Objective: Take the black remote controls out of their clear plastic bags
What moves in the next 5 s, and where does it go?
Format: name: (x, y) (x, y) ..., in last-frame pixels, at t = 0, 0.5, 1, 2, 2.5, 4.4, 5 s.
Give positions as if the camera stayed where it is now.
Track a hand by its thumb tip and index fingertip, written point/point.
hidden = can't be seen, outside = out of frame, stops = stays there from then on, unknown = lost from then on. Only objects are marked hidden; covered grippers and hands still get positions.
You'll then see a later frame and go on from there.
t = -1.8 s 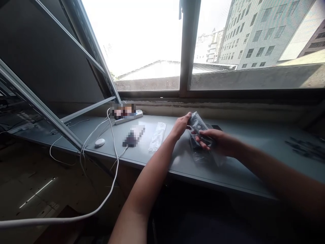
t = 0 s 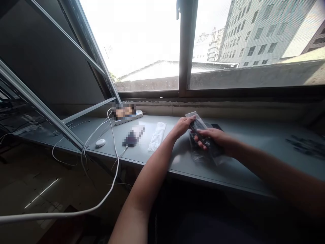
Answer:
black remote control: (204, 134) (206, 137) (206, 138) (207, 138) (208, 137) (211, 132) (213, 128)
clear plastic bag: (204, 136) (204, 134) (202, 132) (198, 128) (194, 125) hidden (180, 113)
right hand: (196, 131)/(196, 135) (197, 131)/(196, 134) (198, 129)/(195, 133) (198, 131)/(197, 134) (198, 131)/(197, 135) (202, 125)/(195, 124) (206, 120)/(201, 118)

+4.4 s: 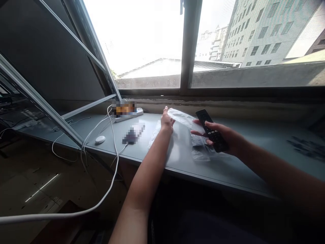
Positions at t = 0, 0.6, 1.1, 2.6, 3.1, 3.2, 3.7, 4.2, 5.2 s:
black remote control: (212, 131) (214, 127) (216, 126) (211, 131) (212, 129) (212, 126) (207, 126) (209, 130) (207, 125)
clear plastic bag: hidden (181, 111) (166, 114) (158, 137) stops
right hand: (203, 124)/(196, 123) (207, 119)/(202, 117) (208, 118)/(202, 118) (201, 126)/(196, 126) (207, 117)/(199, 122) (211, 115)/(200, 120) (209, 119)/(200, 121) stops

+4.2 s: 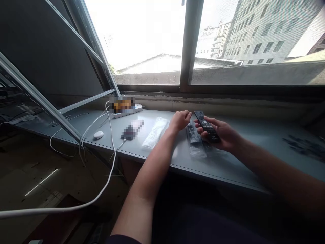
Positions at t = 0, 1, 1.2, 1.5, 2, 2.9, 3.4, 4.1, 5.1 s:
black remote control: (207, 127) (205, 122) (204, 126) (205, 126) (202, 125) (202, 125) (201, 126) (201, 123) (206, 120)
left hand: (193, 114)/(192, 120) (191, 115)/(190, 120) (190, 116)/(190, 120) (190, 116)/(190, 120) (189, 117)/(189, 122) (189, 118)/(189, 123) (190, 120)/(189, 124) (191, 117)/(190, 122) (208, 131)/(209, 124)
right hand: (204, 118)/(197, 117) (205, 118)/(197, 117) (204, 116)/(196, 119) (203, 118)/(195, 120) (204, 119)/(196, 120) (201, 120)/(194, 121) (202, 122)/(195, 121) (199, 125)/(198, 120) (201, 121)/(200, 115)

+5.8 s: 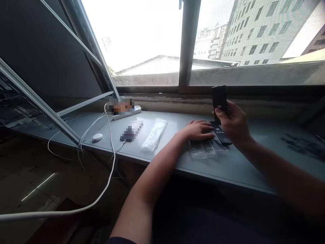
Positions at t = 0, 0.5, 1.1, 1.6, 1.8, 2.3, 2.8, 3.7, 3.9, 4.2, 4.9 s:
black remote control: (220, 105) (216, 121) (212, 134) (212, 134) (212, 134) hidden hidden hidden hidden (219, 144) hidden
black remote control: (209, 143) (202, 140) (202, 139) (201, 138) (201, 138) (201, 138) (201, 138) (200, 136) (202, 133) (200, 121) (205, 126)
clear plastic bag: (210, 146) (203, 142) (203, 141) (202, 140) (202, 140) (202, 140) (202, 140) (201, 137) (202, 133) (200, 120) (207, 130)
black remote in clear bag: (196, 144) (188, 142) (184, 141) stops
black remote in clear bag: (203, 144) (196, 142) (194, 141) stops
left hand: (214, 135)/(214, 130) (201, 130)/(206, 129) (197, 128)/(202, 130) (197, 127)/(202, 129) (200, 126)/(201, 127) (195, 125)/(195, 123) (194, 124)/(194, 121) (190, 124)/(192, 118) (191, 119)/(192, 115) (193, 111)/(192, 111) (195, 104)/(194, 107)

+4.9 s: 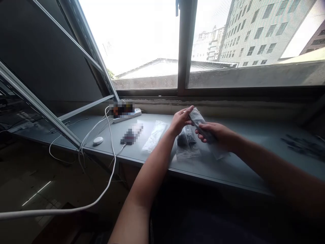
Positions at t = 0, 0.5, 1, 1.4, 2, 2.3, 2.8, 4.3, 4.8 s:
black remote control: (204, 128) (205, 131) (206, 132) (207, 132) (207, 133) (207, 132) (209, 133) stops
clear plastic bag: (206, 131) (208, 135) (208, 136) (208, 134) (207, 134) (205, 131) (203, 128) (199, 123) (197, 120)
left hand: (194, 106)/(194, 109) (196, 109)/(197, 116) (196, 112)/(203, 119) (197, 111)/(204, 119) (197, 112)/(204, 120) (195, 108)/(201, 117) (197, 111)/(203, 117) (198, 111)/(199, 120) (198, 111)/(199, 120)

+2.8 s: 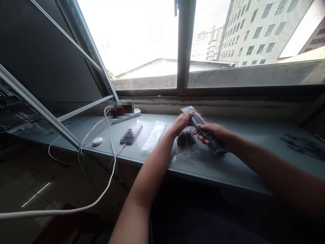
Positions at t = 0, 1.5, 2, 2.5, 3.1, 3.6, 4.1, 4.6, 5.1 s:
black remote control: (208, 133) (208, 134) (208, 134) (210, 137) (212, 137) (214, 131) stops
clear plastic bag: (203, 127) (198, 123) (196, 120) (194, 120) (188, 116) (181, 112) (179, 113) (179, 113) (182, 111)
left hand: (196, 110)/(202, 117) (197, 111)/(198, 120) (197, 111)/(198, 120) (199, 113)/(198, 121) (194, 109)/(196, 116) (178, 106)/(185, 104) (169, 106)/(176, 103) (163, 105)/(168, 104) (174, 108)/(174, 106)
right hand: (198, 127)/(195, 127) (196, 128)/(197, 130) (197, 127)/(196, 129) (197, 127)/(196, 128) (198, 126)/(195, 127) (204, 117)/(198, 117) (203, 118)/(195, 121) (203, 119)/(195, 121) (205, 117)/(199, 119)

